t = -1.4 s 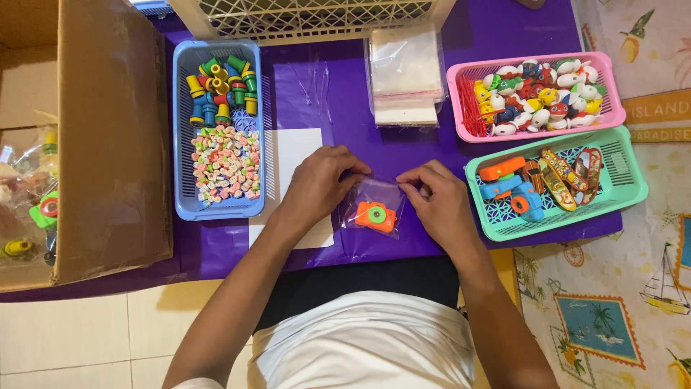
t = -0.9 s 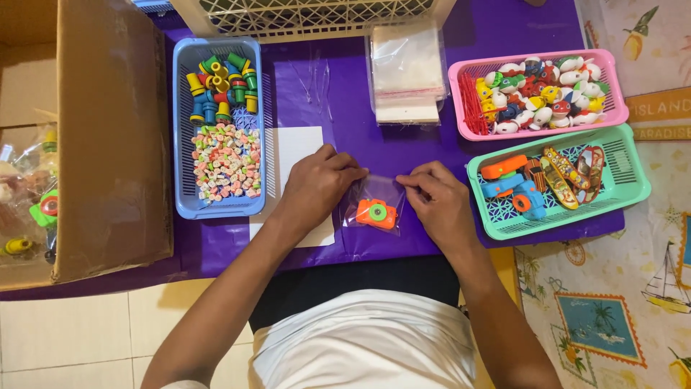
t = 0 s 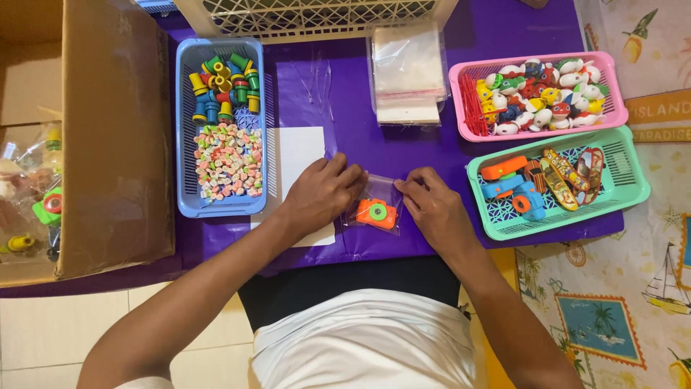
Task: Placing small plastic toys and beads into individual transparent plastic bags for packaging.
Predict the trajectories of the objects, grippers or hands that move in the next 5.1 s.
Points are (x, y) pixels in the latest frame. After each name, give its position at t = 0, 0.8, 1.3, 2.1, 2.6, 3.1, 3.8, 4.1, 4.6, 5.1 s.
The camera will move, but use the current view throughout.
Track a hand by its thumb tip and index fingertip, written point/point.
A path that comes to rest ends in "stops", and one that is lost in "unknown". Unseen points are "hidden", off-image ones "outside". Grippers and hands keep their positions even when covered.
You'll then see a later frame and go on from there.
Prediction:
left hand: (359, 185)/(360, 180) (353, 192)/(358, 184) (353, 201)/(357, 191) (349, 204)/(357, 192) (346, 201)/(359, 187) (345, 202)/(361, 186) (357, 203)/(377, 184) (351, 200)/(366, 190) (353, 204)/(364, 194) (361, 207)/(370, 191)
right hand: (405, 190)/(399, 189) (403, 197)/(401, 195) (414, 201)/(400, 193) (412, 192)/(390, 193) (423, 195)/(398, 193) (404, 186)/(375, 189) (413, 189)/(385, 192) stops

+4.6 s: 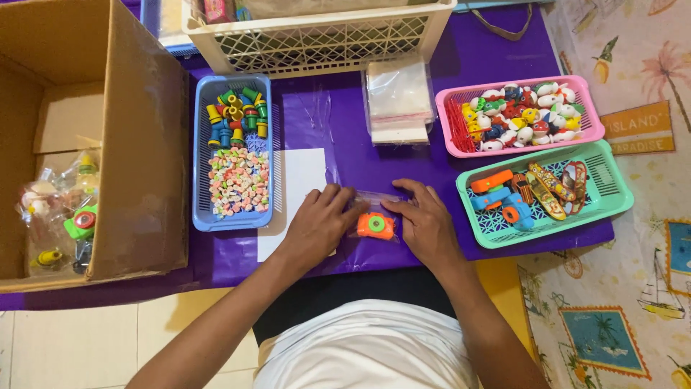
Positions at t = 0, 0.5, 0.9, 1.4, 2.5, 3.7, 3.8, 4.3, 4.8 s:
clear bag with orange toy camera: (376, 221) (377, 222) (375, 223) (375, 221) (366, 229) (337, 229) (338, 230) (343, 226) (337, 226)
left hand: (353, 217)/(363, 208) (361, 220)/(369, 206) (362, 227)/(366, 208) (355, 221)/(364, 207) (357, 207)/(361, 175) (301, 205)/(301, 162) (299, 204)/(299, 158) (344, 244)/(332, 183) (338, 238)/(331, 189)
right hand: (407, 203)/(383, 205) (408, 204)/(385, 206) (398, 206)/(369, 203) (425, 214)/(409, 213) (384, 210)/(381, 213) (359, 204)/(357, 206) (359, 203)/(358, 207) (362, 201)/(361, 206) (359, 208)/(350, 194)

